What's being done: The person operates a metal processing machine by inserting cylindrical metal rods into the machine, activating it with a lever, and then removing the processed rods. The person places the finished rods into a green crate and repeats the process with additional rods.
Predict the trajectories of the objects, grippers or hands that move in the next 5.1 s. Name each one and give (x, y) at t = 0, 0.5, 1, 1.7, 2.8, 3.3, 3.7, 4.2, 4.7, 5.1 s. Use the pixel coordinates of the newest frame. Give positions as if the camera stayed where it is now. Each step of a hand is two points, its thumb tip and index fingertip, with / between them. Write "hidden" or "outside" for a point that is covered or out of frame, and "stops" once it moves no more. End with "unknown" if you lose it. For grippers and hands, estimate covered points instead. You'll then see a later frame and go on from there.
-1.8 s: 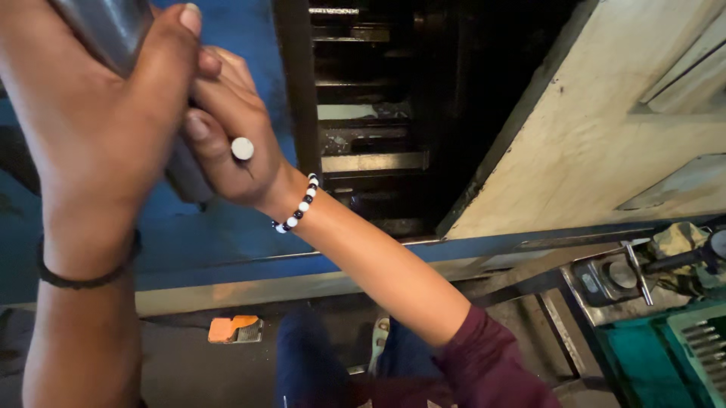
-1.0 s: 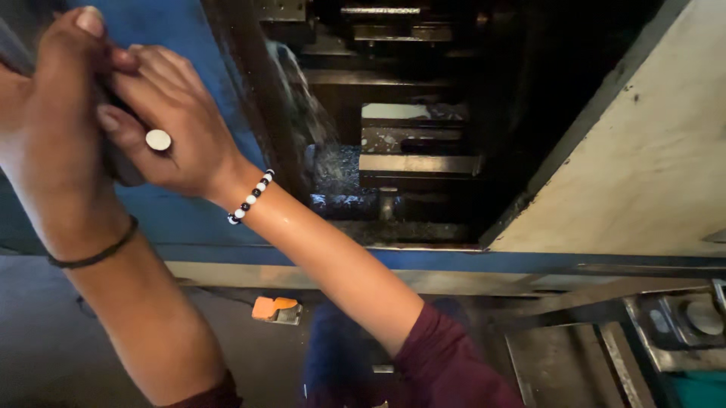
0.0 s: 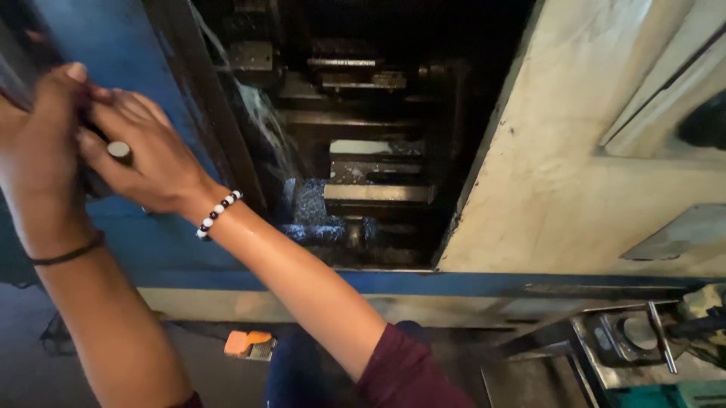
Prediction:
blue sliding machine door with steel handle: (96, 142) (81, 155) (176, 168) (185, 170) (231, 173) (240, 181) (244, 186) (241, 185) (239, 184) (235, 183)
unmachined steel rod: (119, 152) (118, 161) (202, 178) (253, 182) (251, 181) (253, 187) (255, 194) stops
left hand: (71, 80)/(71, 80) (61, 95)/(23, 63) (163, 105)/(122, 81) (215, 101)/(173, 73) (217, 129)/(240, 122) (222, 142)/(244, 140) unknown
right hand: (79, 137)/(84, 103) (75, 148)/(78, 105) (169, 165)/(170, 124) (214, 166)/(213, 133) (222, 168)/(226, 134) (220, 174)/(222, 142) (224, 182)/(226, 147) (222, 186)/(227, 153) (222, 183)/(226, 150) (221, 181)/(227, 147)

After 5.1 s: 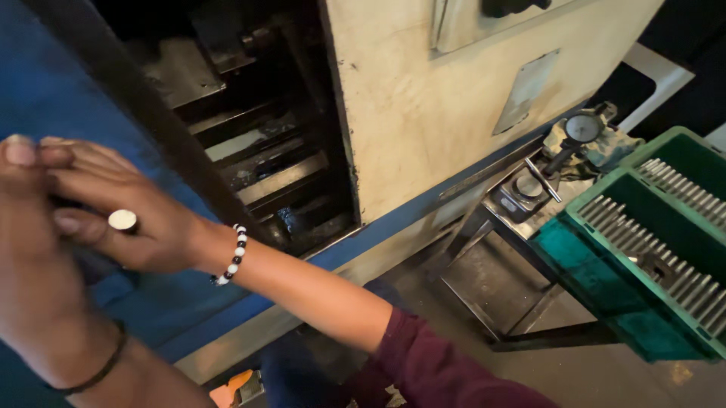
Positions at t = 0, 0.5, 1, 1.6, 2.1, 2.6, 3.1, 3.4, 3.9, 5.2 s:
blue sliding machine door with steel handle: (85, 215) (40, 238) (41, 238) (56, 245) (64, 245) (62, 246) (71, 244) (70, 243) (68, 241) (4, 265)
unmachined steel rod: (124, 222) (120, 223) (119, 223) (125, 223) (125, 223) (123, 223) (127, 223) (128, 222) (127, 221) (60, 243)
left hand: (17, 159)/(56, 161) (4, 171)/outside (17, 189)/outside (14, 184)/outside (21, 184)/outside (14, 183)/outside (15, 172)/(16, 181) (12, 162)/(17, 175) (14, 163)/(7, 174) outside
right hand: (63, 225)/(41, 181) (61, 226)/(28, 177) (60, 227)/(24, 178) (70, 224)/(36, 172) (72, 225)/(37, 171) (73, 229)/(32, 174) (75, 227)/(39, 174) (75, 228)/(38, 173) (73, 224)/(40, 169) outside

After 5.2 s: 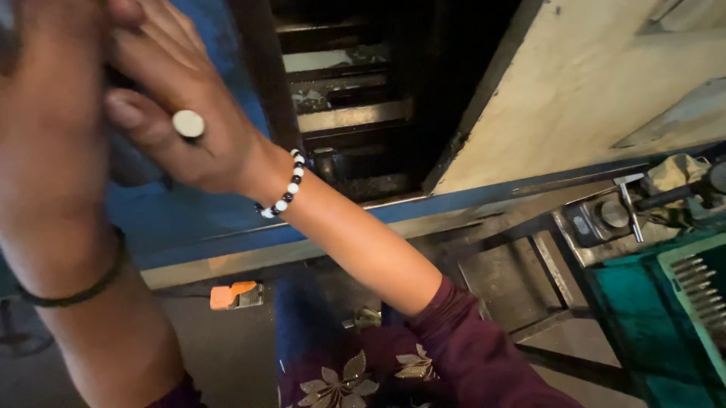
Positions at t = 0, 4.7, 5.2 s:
blue sliding machine door with steel handle: (136, 136) hidden outside

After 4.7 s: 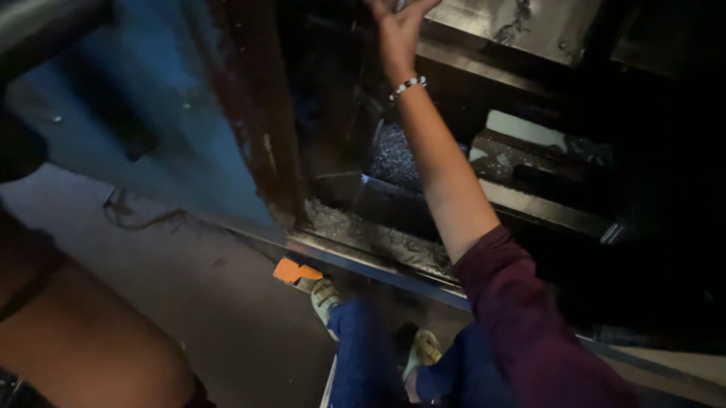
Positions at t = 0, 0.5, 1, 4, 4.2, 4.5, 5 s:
blue sliding machine door with steel handle: hidden (121, 92) (149, 96) hidden (453, 264) stops

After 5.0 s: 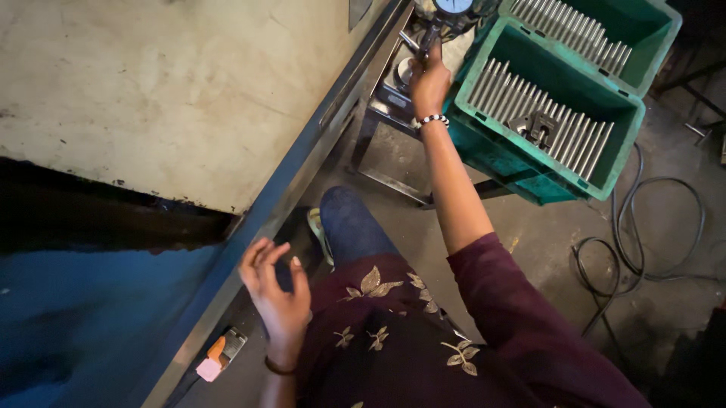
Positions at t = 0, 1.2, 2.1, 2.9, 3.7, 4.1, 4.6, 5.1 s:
shiny machined steel rod: (429, 43) (602, 125) (546, 163) (551, 136) (535, 136) (544, 130) (560, 127) (584, 119)
flat metal snap gauge: (528, 127) (528, 127) (528, 127) (511, 132) (487, 141) (506, 135) (546, 127) (589, 105)
left hand: (295, 261)/(286, 248) (443, 194)/(446, 178) (525, 151)/(522, 157) (489, 159)/(505, 120) (470, 158)/(478, 132) (490, 153)/(502, 139) (524, 152)/(545, 136) (570, 133)/(583, 119)
right hand: (412, 52)/(434, 26) (639, 103)/(630, 103) (563, 165)/(558, 166) (553, 139)/(547, 146) (539, 142)/(534, 149) (551, 138)/(536, 144) (571, 141)/(554, 151) (591, 124)/(584, 147)

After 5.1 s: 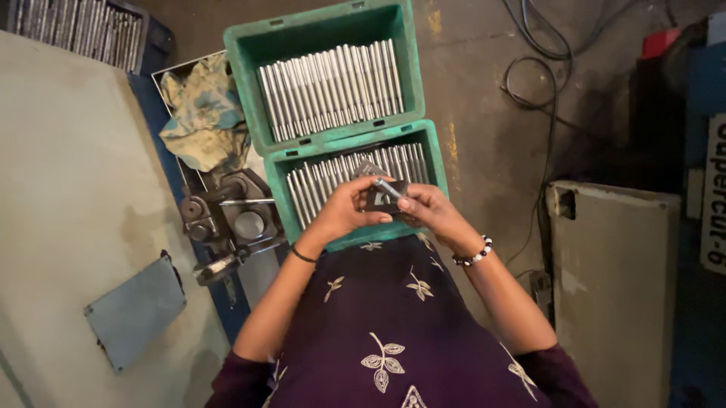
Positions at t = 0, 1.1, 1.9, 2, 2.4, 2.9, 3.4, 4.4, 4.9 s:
flat metal snap gauge: (383, 198) (358, 198) (347, 183) (347, 183) hidden hidden hidden hidden hidden
left hand: (388, 220)/(392, 182) (368, 214)/(363, 181) (343, 186)/(343, 172) (353, 174)/(355, 164) (536, 221)/(551, 218) (585, 321)/(594, 328) (649, 398)/outside outside unknown
right hand: (397, 200)/(406, 212) (341, 48)/(352, 38) (318, 77)/(320, 43) (364, 102)/(361, 81) (527, 234)/(524, 224) (574, 322)/(573, 318) outside outside outside

